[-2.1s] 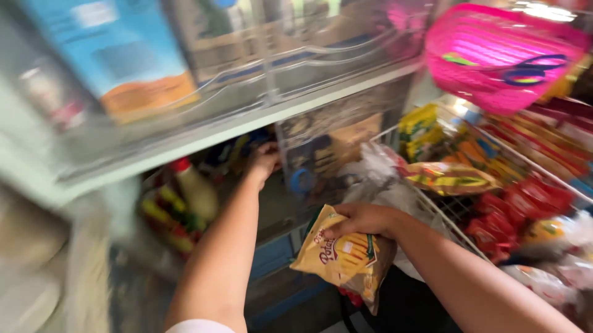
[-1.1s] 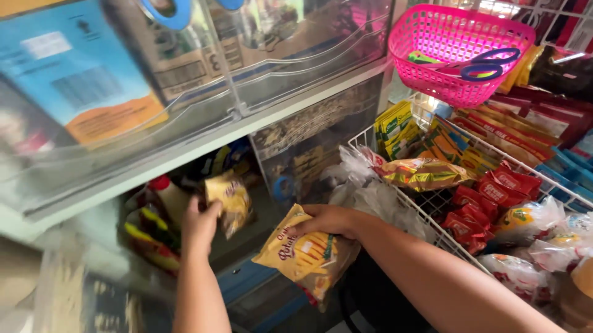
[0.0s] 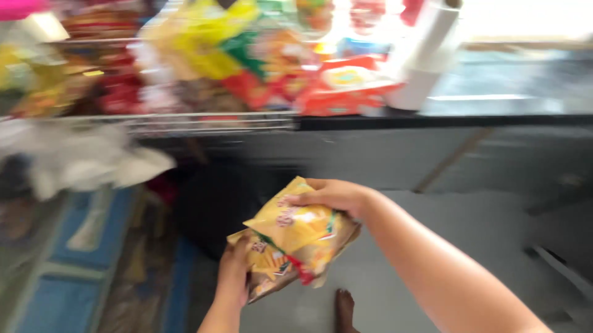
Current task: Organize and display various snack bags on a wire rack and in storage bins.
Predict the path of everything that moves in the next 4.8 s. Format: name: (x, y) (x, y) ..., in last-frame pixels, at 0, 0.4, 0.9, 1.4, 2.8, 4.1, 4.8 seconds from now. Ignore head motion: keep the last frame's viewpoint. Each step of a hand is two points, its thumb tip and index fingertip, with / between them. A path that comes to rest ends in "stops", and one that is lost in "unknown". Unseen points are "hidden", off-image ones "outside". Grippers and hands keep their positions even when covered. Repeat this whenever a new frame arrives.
tan Potato Fries bag: (301, 227) (530, 131) outside outside (559, 39) hidden (588, 40)
tan Potato Fries bag: (262, 265) (396, 176) (452, 50) (458, 29) (476, 26) (478, 35) (478, 35)
green and red snack bags: (295, 264) (455, 162) (529, 65) (544, 45) (578, 49) stops
bunch of yellow-red and tan snack bags: (190, 46) (190, 46) (190, 46) (190, 46) (190, 46) (188, 2) outside
bunch of green and yellow Potato Fries bags: (259, 60) (259, 60) (259, 60) (259, 60) (259, 60) (266, 45) (353, 43)
left hand: (244, 233)/(250, 230) (384, 143)/(387, 149) (437, 6)/(413, 25) (528, 22)/outside (501, 67)/(488, 21) (212, 19)/outside outside
right hand: (291, 197)/(287, 197) (493, 108)/(469, 111) (579, 5)/(543, 21) outside/(525, 0) (545, 32)/(554, 34) (252, 4)/outside outside

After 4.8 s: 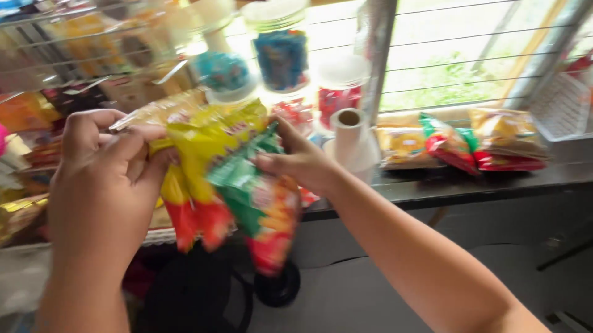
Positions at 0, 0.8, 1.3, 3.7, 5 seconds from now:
bunch of yellow-red and tan snack bags: (171, 162) (404, 95) (372, 130) (347, 155) (347, 155)
bunch of green and yellow Potato Fries bags: (252, 190) (489, 99) (422, 124) hidden (414, 149)
left hand: (175, 154)/(159, 135) (391, 70)/(391, 67) (361, 100)/(342, 94) (386, 257)/(407, 239) (426, 325)/(422, 320)
right hand: (263, 161)/(258, 124) (522, 69)/(522, 64) (439, 100)/(466, 77) unknown

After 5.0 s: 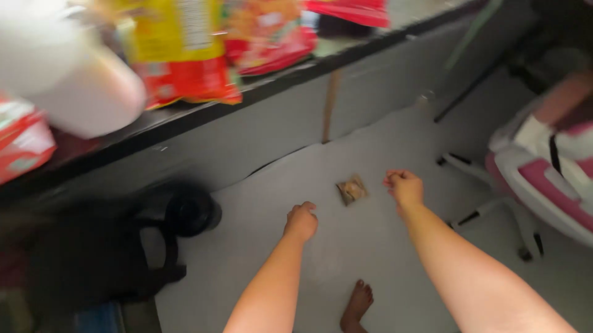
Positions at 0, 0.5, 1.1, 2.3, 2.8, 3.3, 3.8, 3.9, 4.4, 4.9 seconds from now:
tan Potato Fries bag: (351, 190) (351, 190) (368, 244) outside outside stops
round black plastic stool: (102, 264) (102, 264) (102, 264) (102, 264) (102, 264) (102, 264) (102, 264) (102, 264) (52, 282) (33, 291)
left hand: (313, 211)/(312, 208) (317, 236)/(310, 223) (346, 255)/(334, 234) (501, 10)/outside (341, 151)/(342, 148) outside outside outside outside outside
right hand: (391, 175)/(388, 172) (383, 214)/(379, 211) (387, 282)/(385, 284) (519, 8)/(508, 7) outside (173, 242)/(169, 249) (124, 317)/(131, 315) (133, 308)/(138, 306) (80, 305)/(78, 282) (27, 311)/(21, 282)

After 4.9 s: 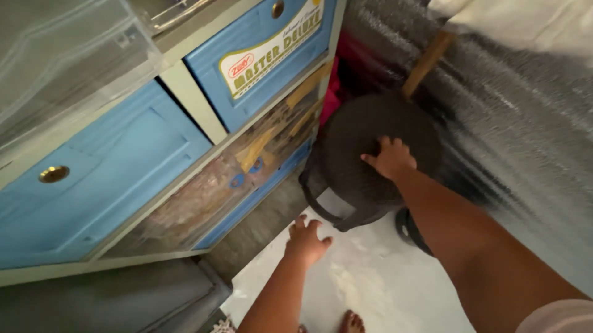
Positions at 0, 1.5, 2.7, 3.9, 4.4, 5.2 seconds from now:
round black plastic stool: (380, 153) outside outside outside stops
left hand: (331, 241)/(318, 224) outside outside unknown
right hand: (362, 157)/(382, 138) outside outside outside unknown

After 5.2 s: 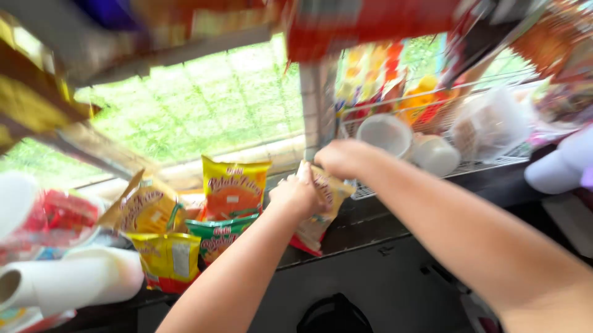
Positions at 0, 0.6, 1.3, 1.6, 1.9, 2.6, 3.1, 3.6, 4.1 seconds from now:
tan Potato Fries bag: (324, 203) (348, 193) outside hidden hidden hidden hidden hidden hidden
left hand: (333, 210)/(306, 162) (347, 221)/(334, 165) unknown
right hand: (326, 171)/(322, 168) (349, 174)/(337, 153) unknown

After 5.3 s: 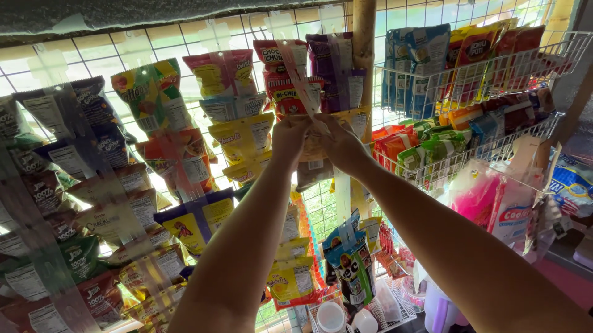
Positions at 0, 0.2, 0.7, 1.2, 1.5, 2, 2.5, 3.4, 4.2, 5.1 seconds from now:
left hand: (309, 121)/(309, 119) (304, 116)/(305, 116) (306, 117)/(305, 113) (302, 117)/(303, 111) (306, 115)/(307, 112) (313, 126)/(310, 121) (312, 124)/(309, 121) (300, 155)/(302, 138) outside outside
right hand: (323, 134)/(318, 112) (324, 136)/(319, 113) (325, 134)/(319, 111) (330, 131)/(319, 112) (330, 132)/(316, 113) (327, 136)/(315, 118) (318, 150)/(322, 116) (332, 153)/(335, 126) outside outside

